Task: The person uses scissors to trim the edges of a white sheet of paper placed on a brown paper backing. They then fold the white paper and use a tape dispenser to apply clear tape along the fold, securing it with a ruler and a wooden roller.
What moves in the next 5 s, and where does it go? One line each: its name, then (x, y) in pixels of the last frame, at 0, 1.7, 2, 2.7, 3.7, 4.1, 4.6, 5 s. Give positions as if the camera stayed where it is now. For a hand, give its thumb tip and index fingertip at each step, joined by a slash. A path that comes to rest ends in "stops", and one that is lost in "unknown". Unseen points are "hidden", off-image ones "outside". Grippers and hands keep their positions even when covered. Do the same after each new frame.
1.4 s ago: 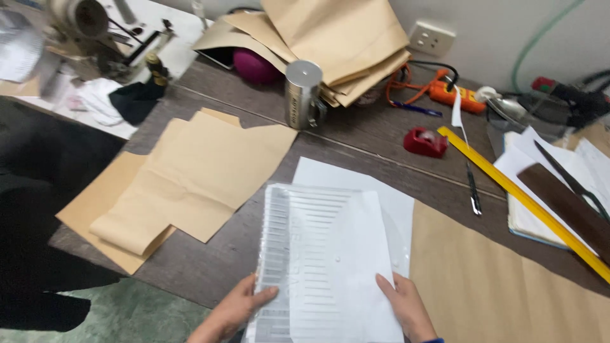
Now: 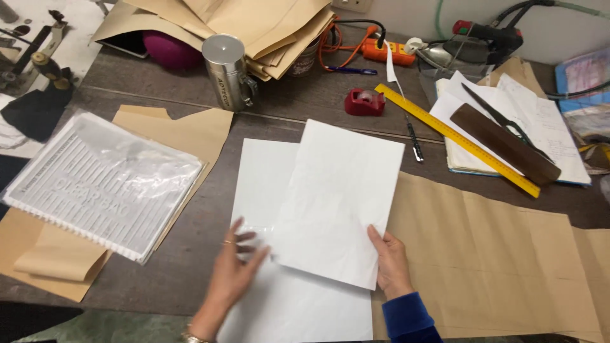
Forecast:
small white paper sheet: (338, 203) hidden (309, 191) (318, 218) (382, 228) (382, 228) (382, 228) (357, 228)
long brown paper pattern with white end panel: (429, 257) (429, 257) (410, 240) (419, 255) (423, 272) (424, 267) (429, 269) (429, 269)
right hand: (369, 231)/(365, 231) (381, 207)/(383, 196) (391, 179)/(394, 174) (386, 185)/(391, 190) (366, 235)/(371, 211) (377, 241)/(381, 217) (363, 238)/(369, 217) (367, 237)/(372, 216)

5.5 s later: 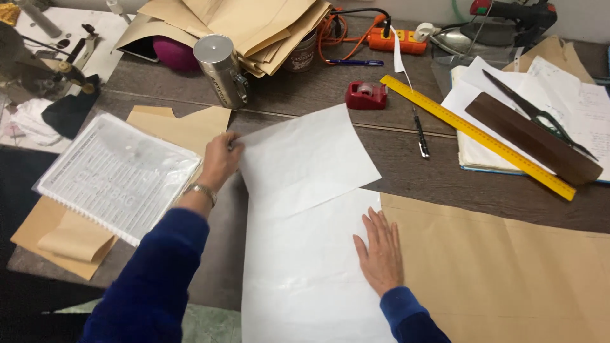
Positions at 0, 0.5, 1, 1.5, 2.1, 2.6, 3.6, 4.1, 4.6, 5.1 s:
small white paper sheet: (307, 160) (305, 147) (305, 147) (305, 147) (305, 147) (305, 147) (305, 147) (302, 148) (298, 147) (294, 149)
left hand: (238, 146)/(242, 141) (261, 156)/(251, 130) (290, 272)/(287, 231) (292, 286)/(286, 247) (292, 264)/(281, 231) (295, 222)/(285, 197) (296, 220)/(286, 195) (291, 222)/(291, 194) (292, 219)/(289, 190) (289, 223)/(282, 190)
right hand: (356, 237)/(363, 217) (362, 227)/(366, 216) (353, 205)/(367, 183) (343, 209)/(357, 185) (341, 217)/(354, 193) (342, 217)/(355, 194) (336, 204)/(333, 177) (335, 205)/(331, 180) (338, 200)/(332, 177) (337, 204)/(330, 186)

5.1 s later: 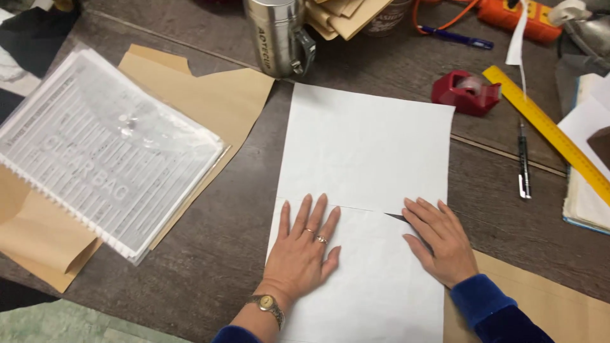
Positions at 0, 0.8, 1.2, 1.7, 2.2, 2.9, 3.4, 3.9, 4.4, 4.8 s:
right hand: (406, 235)/(403, 211) (406, 234)/(402, 207) (405, 232)/(401, 218) (407, 232)/(403, 215) (409, 233)/(402, 218) (408, 232)/(400, 217) (409, 232)/(401, 216) (408, 232)/(401, 217) (378, 232)/(378, 216) (385, 229)/(383, 219)

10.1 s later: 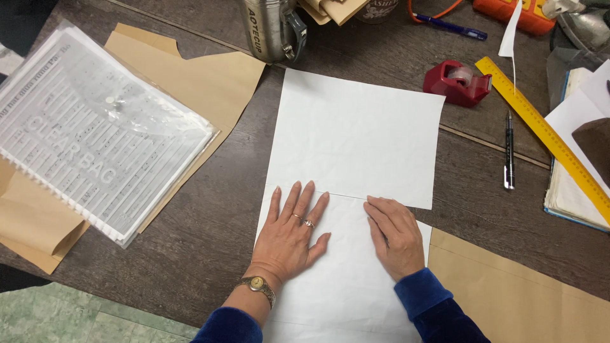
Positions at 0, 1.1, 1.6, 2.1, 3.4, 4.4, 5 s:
dark brown wooden block: (595, 148) (595, 148) (595, 148) outside (422, 264) stops
yellow ruler: (555, 146) (555, 146) (555, 146) (555, 146) (555, 146) (607, 161) (334, 157)
right hand: (371, 219)/(365, 206) (374, 217)/(369, 205) (515, 185)/(526, 167) outside (418, 281)/(427, 250) outside (397, 181)/(389, 153)

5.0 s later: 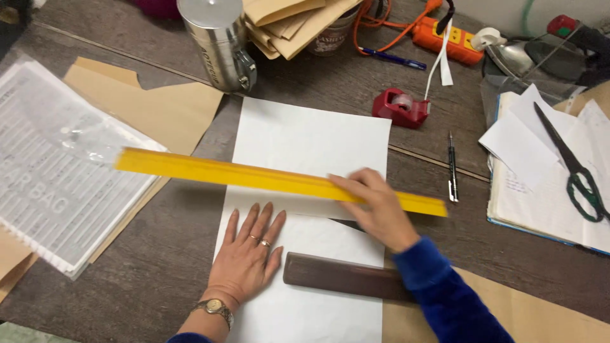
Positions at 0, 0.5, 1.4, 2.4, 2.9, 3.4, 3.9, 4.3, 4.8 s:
red tape dispenser: (400, 108) (400, 108) (400, 108) (400, 103) (395, 188) (336, 331) (331, 266) (300, 173) (291, 172)
right hand: (338, 202)/(329, 176) (339, 200)/(334, 181) (330, 234)/(325, 226) (395, 121)/(405, 92) (387, 212)/(406, 168) outside/(353, 312) (319, 287)/(346, 248) (294, 192)/(305, 162) (288, 191)/(293, 159)

